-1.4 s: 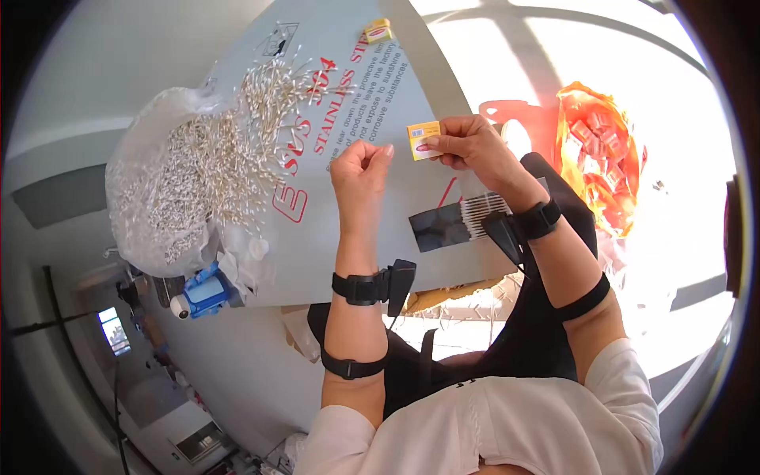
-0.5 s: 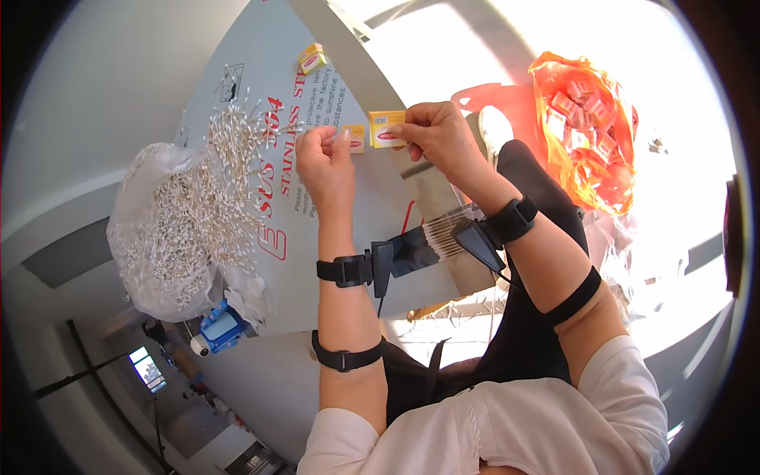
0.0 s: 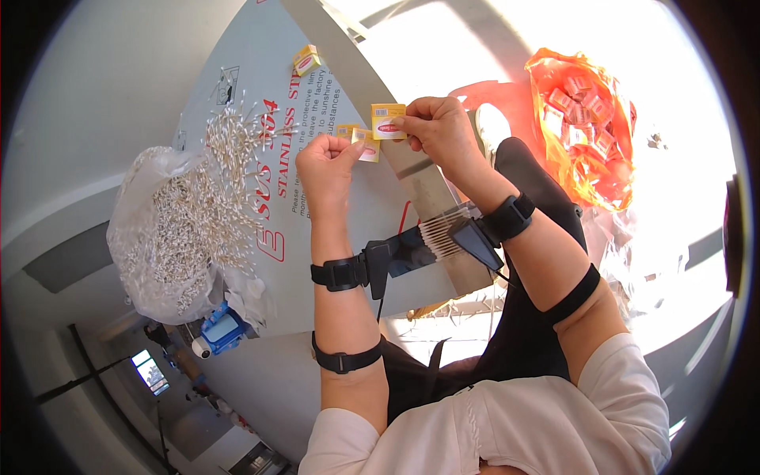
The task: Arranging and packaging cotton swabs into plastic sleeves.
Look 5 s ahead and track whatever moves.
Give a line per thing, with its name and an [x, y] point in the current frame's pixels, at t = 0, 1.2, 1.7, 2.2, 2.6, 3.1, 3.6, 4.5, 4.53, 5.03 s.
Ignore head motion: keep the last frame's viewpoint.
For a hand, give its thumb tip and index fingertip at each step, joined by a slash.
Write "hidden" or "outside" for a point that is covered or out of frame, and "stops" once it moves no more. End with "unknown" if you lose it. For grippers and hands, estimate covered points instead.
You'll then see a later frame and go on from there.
thin stack of yellow labels: [388, 121] [387, 125] [390, 128] [389, 124] [405, 100] [394, 124] [397, 130] [383, 131] [383, 131] [389, 124]
single yellow label: hidden hidden [378, 129] [362, 116] [365, 106] [353, 147] [353, 147] hidden hidden hidden
left hand: [359, 137]/[352, 146] [365, 117]/[370, 121] [374, 127]/[366, 138] [359, 126]/[358, 131] [368, 114]/[359, 90] [324, 165]/[316, 148] [255, 286]/[253, 285] [359, 134]/[361, 136] [364, 133]/[365, 136] [353, 126]/[339, 127]
right hand: [392, 121]/[396, 127] [393, 125]/[398, 131] [395, 125]/[400, 131] [395, 120]/[399, 128] [413, 99]/[412, 107] [400, 119]/[404, 125] [402, 122]/[397, 115] [389, 125]/[391, 132] [389, 124]/[391, 132] [392, 115]/[399, 128]

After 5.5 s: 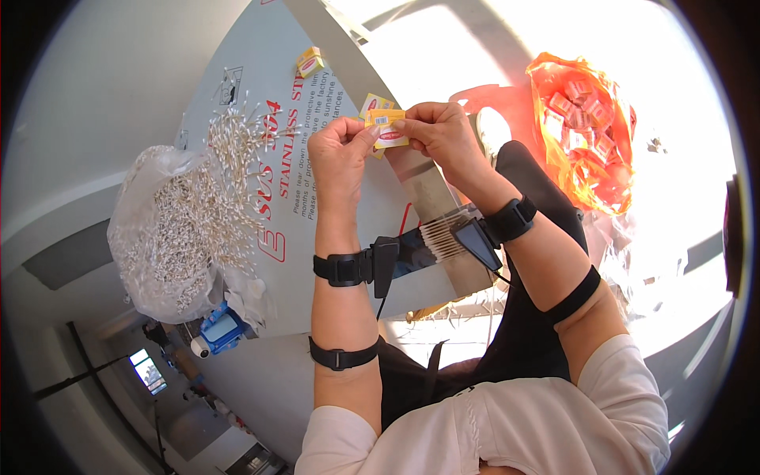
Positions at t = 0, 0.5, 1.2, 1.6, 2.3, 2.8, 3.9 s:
single yellow label: [376, 126] [348, 128] hidden hidden hidden hidden hidden
left hand: [378, 125]/[372, 131] [359, 139]/[348, 145] [352, 123]/[343, 129] [376, 121]/[375, 124] [352, 144]/[336, 145] [379, 129]/[372, 134] [372, 123]/[367, 132]

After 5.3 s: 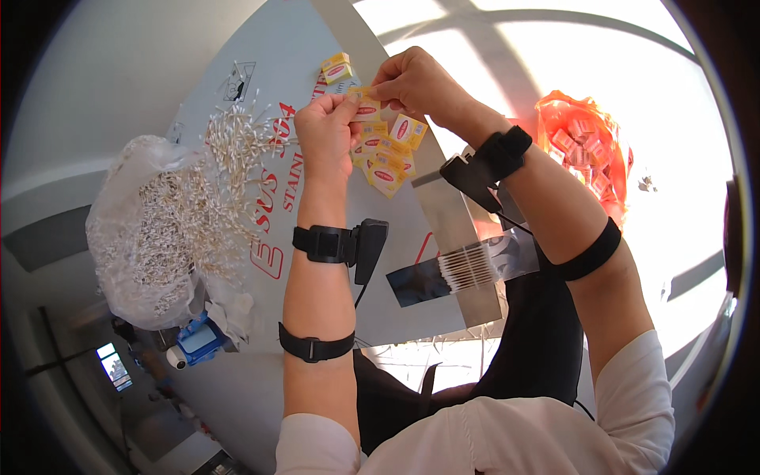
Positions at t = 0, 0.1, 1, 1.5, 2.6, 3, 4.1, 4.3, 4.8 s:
thin stack of yellow labels: [365, 104] [339, 92] [343, 82] [342, 87] stops
left hand: [353, 99]/[354, 98] [334, 88]/[334, 90] [334, 76]/[333, 79] [337, 81]/[333, 83] [342, 78]/[336, 84] [344, 79]/[328, 84] [336, 88]/[333, 88] stops
right hand: [371, 87]/[376, 93] [361, 66]/[365, 68] [348, 64]/[349, 63] [345, 68]/[342, 64] [342, 71]/[343, 70] [341, 75]/[343, 73] [343, 82]/[345, 77] [341, 76]/[350, 72] [342, 70]/[352, 70]

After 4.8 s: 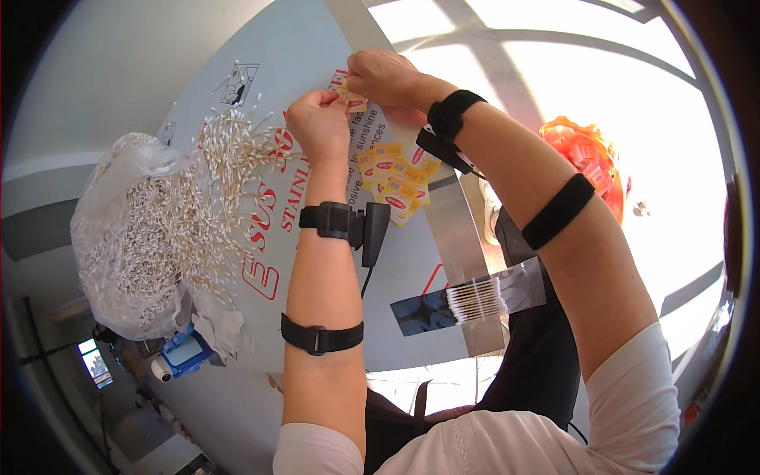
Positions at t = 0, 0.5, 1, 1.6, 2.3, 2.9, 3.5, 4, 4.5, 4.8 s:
thick stack of yellow labels: [346, 91] [347, 91] [349, 94] [355, 97] [364, 98] [368, 104] [357, 102] [364, 103] [358, 98] [372, 101]
left hand: [342, 96]/[339, 97] [340, 97]/[338, 94] [342, 96]/[336, 94] [345, 116]/[342, 65] [369, 113]/[354, 88] [368, 112]/[361, 96] [369, 114]/[348, 97] [369, 117]/[361, 103] [366, 123]/[366, 101] [361, 129]/[365, 96]
right hand: [352, 82]/[362, 83] [353, 81]/[361, 83] [354, 86]/[362, 86] [367, 109]/[357, 81] [373, 110]/[357, 79] [371, 109]/[374, 98] [360, 93]/[356, 87] [365, 93]/[368, 81] [365, 95]/[371, 87] [358, 87]/[351, 77]

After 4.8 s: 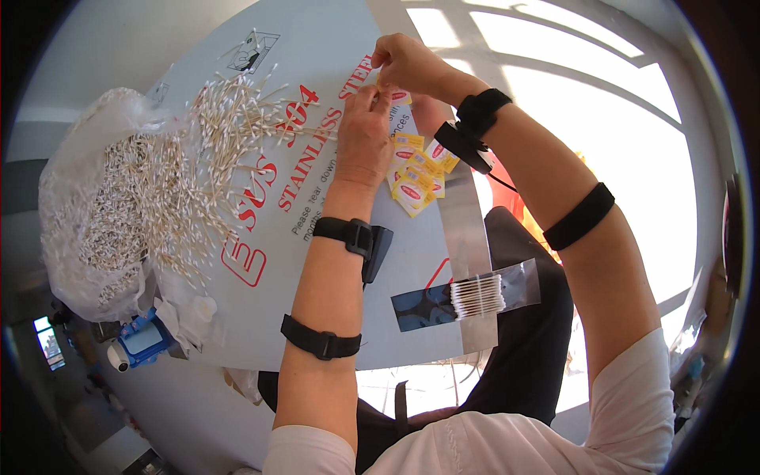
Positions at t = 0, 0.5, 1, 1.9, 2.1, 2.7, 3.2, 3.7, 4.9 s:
thick stack of yellow labels: [393, 93] [383, 87] [388, 90] [390, 91] [390, 92] [396, 94] [393, 93] [398, 64] [394, 77]
left hand: [378, 117]/[390, 85] [381, 113]/[394, 86] [361, 99]/[371, 75] [381, 82]/[374, 78] [380, 79]/[373, 77] [376, 85]/[369, 84] [372, 82]/[370, 79] [360, 84]/[359, 81] [402, 189]/[392, 180]
right hand: [381, 77]/[375, 66] [394, 96]/[377, 79] [393, 94]/[376, 75] [394, 95]/[384, 74] [392, 92]/[383, 70] [398, 116]/[377, 82] [399, 117]/[379, 85] [394, 76]/[395, 41] [431, 367]/[435, 365]

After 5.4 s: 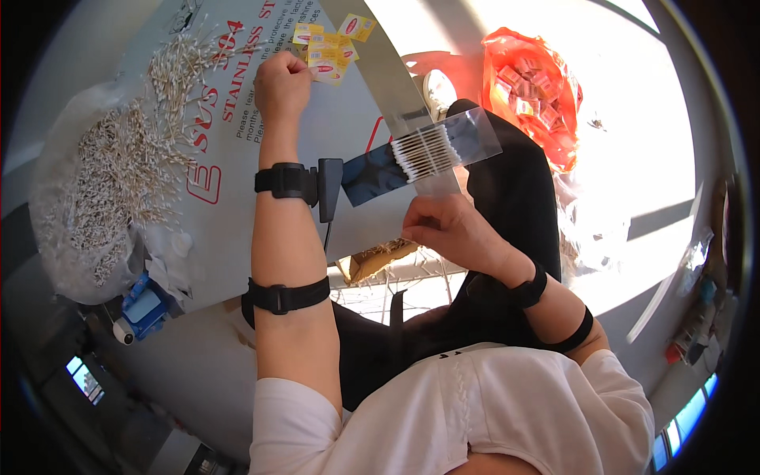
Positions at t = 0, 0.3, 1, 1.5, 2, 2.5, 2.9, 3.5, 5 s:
single yellow label: [323, 69] [330, 68] [321, 78] [383, 155] [398, 152] [417, 146] [420, 147] [422, 146] [429, 151]
left hand: [314, 70]/[304, 72] [321, 73]/[307, 75] [305, 78]/[308, 85] [368, 154]/[370, 173] [382, 154]/[381, 164] [401, 145]/[392, 158] [413, 168]/[365, 139] [434, 170]/[370, 135] [250, 198]/[247, 194]
right hand: [406, 229]/[412, 226] [357, 54]/[352, 44] [343, 64]/[351, 62] [467, 122]/[470, 127] [442, 131]/[445, 134] [438, 134]/[438, 132] [446, 121]/[437, 132] [438, 119]/[432, 125] [373, 207]/[373, 201]

